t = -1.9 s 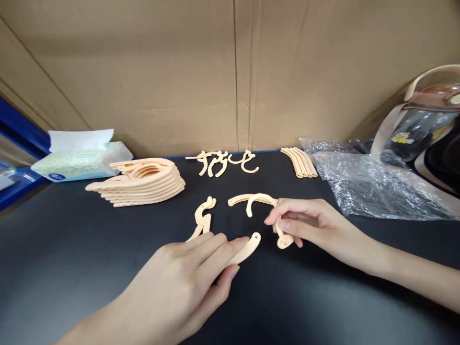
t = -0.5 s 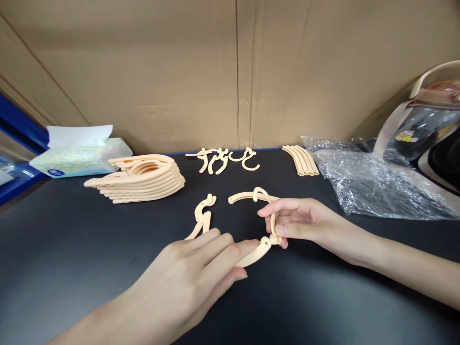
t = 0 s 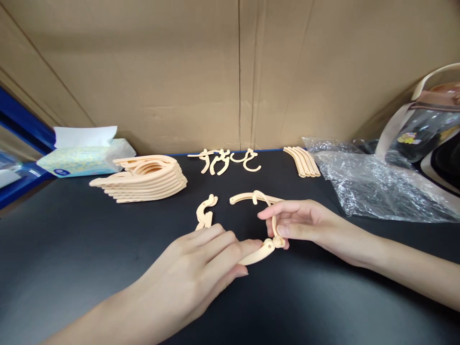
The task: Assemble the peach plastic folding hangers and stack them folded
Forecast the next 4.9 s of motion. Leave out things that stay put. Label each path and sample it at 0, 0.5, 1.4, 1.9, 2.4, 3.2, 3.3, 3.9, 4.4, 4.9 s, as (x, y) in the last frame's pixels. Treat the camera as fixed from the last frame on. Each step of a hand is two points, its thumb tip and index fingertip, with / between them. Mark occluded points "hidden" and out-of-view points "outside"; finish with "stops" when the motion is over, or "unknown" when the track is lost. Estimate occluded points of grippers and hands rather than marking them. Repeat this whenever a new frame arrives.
peach plastic hanger hook: (272, 210) (272, 212) (276, 205) (281, 205) (284, 202) stops
long curved peach hanger arm: (246, 260) (246, 261) (245, 256) (242, 254) (240, 247) (237, 241) (237, 241) (242, 247) (242, 244) (242, 241)
left hand: (241, 266)/(260, 249) (243, 264)/(261, 250) (241, 258)/(258, 243) (238, 256)/(252, 242) (237, 250)/(251, 235) (234, 246)/(248, 234) (235, 246)/(249, 233) (233, 247)/(252, 234) (230, 244)/(250, 232) (231, 242)/(249, 230)
right hand: (274, 230)/(256, 220) (274, 229)/(257, 223) (271, 228)/(271, 232) (270, 223)/(270, 229) (271, 224)/(271, 228) (272, 220)/(271, 222) (271, 221)/(270, 223) (271, 230)/(267, 235) (267, 228)/(268, 234) (268, 223)/(269, 233)

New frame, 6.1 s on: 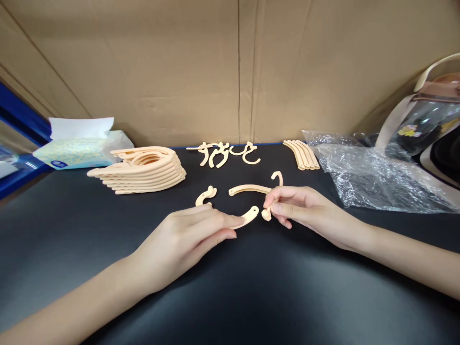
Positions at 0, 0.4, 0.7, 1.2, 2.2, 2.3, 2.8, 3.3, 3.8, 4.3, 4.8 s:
long curved peach hanger arm: (238, 224) (238, 223) (238, 223) (237, 226) (239, 228) (236, 228) (237, 226) (227, 214) (232, 223) (225, 241) (231, 243)
left hand: (229, 233)/(246, 223) (228, 235)/(251, 215) (227, 233)/(249, 208) (230, 233)/(249, 217) (232, 233)/(249, 221) (236, 232)/(249, 224) (237, 225)/(240, 236) (223, 215)/(240, 219) (237, 226)/(239, 242) (240, 223)/(248, 248) (240, 234)/(259, 237)
right hand: (267, 206)/(265, 213) (269, 203)/(268, 210) (269, 202)/(268, 210) (269, 202)/(268, 209) (268, 207)/(268, 217) (267, 209)/(267, 218) (261, 222)/(262, 228) (263, 219)/(263, 225) stops

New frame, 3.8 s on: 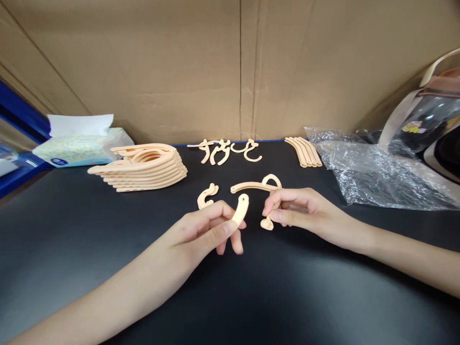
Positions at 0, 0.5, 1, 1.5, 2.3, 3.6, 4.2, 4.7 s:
long curved peach hanger arm: (235, 220) (228, 239) (234, 240) (235, 238) (235, 242) (226, 234) (217, 244) (236, 235)
left hand: (240, 223)/(242, 239) (244, 220)/(251, 245) (244, 231)/(263, 234) (244, 231)/(260, 246) (245, 232)/(247, 266) (237, 232)/(231, 260) (247, 241)/(225, 268) (244, 241)/(241, 250)

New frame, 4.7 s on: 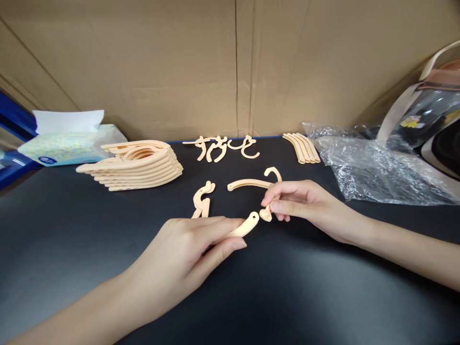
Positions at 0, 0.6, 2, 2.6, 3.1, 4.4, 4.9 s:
peach plastic hanger hook: (279, 178) (274, 187) (281, 183) (278, 188) (241, 179) (225, 181) (235, 185)
long curved peach hanger arm: (233, 234) (239, 241) (243, 234) (240, 242) (223, 239) (187, 251) (193, 257)
long curved peach hanger arm: (258, 182) (258, 182) (258, 182) (258, 182) (261, 183) (267, 213) (267, 219)
left hand: (241, 240)/(238, 249) (244, 247)/(258, 238) (245, 239)/(246, 245) (248, 245)/(239, 268) (236, 241)/(242, 196) (223, 211)/(236, 213) (223, 231)/(244, 216)
right hand: (265, 206)/(263, 211) (266, 220)/(264, 225) (262, 213)/(260, 218) (259, 221)/(258, 227) (280, 184)/(286, 201) (269, 220)/(265, 211) (270, 225)/(259, 214)

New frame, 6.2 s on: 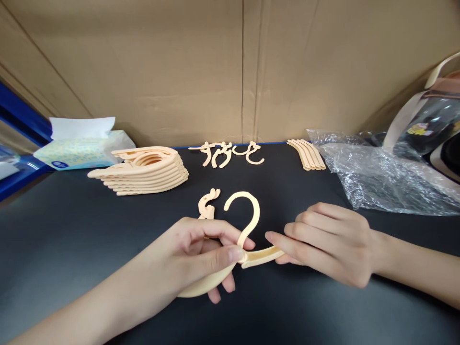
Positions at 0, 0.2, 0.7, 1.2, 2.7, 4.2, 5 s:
peach plastic hanger hook: (256, 209) (255, 207) (253, 206) (257, 204) (261, 211) (270, 186) (266, 192)
long curved peach hanger arm: (203, 285) (206, 285) (206, 275) (206, 267) (199, 260) (266, 229) (266, 227)
long curved peach hanger arm: (275, 253) (275, 254) (273, 253) (275, 249) (276, 226) (273, 183) (264, 190)
left hand: (253, 248)/(253, 260) (252, 249)/(251, 261) (247, 241)/(250, 254) (250, 259)/(243, 257) (235, 253)/(231, 268) (226, 229)/(234, 229) (229, 228)/(237, 224)
right hand: (279, 252)/(272, 237) (278, 253)/(274, 238) (277, 258)/(275, 240) (276, 257)/(269, 234) (282, 256)/(270, 245) (282, 195)/(276, 198) (272, 207)/(267, 202)

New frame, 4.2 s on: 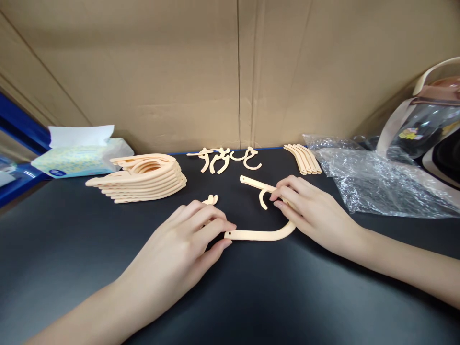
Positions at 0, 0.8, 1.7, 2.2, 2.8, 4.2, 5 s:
peach plastic hanger hook: (267, 192) (264, 198) (264, 197) (265, 195) (267, 191) (263, 203) (261, 202)
long curved peach hanger arm: (264, 236) (264, 233) (260, 233) (263, 227) (264, 227) (265, 246) (265, 247)
long curved peach hanger arm: (270, 189) (262, 196) (262, 196) (259, 191) (267, 185) (264, 197) (263, 197)
notched peach hanger end piece: (206, 202) (206, 202) (201, 213) (204, 216) (213, 214) (207, 221) (207, 221)
notched peach hanger end piece: hidden hidden (207, 228) (203, 221) (217, 227) (226, 254) (226, 256)
left hand: (225, 237)/(233, 236) (228, 235)/(236, 230) (226, 235)/(213, 199) (197, 217)/(205, 205) (222, 234)/(216, 237) (238, 257)/(212, 263) (233, 253)/(210, 261)
right hand: (280, 201)/(274, 204) (270, 213)/(265, 208) (270, 238)/(266, 229) (274, 229)/(271, 231) (277, 226)/(279, 235) (274, 250)/(282, 251) (272, 250)/(282, 253)

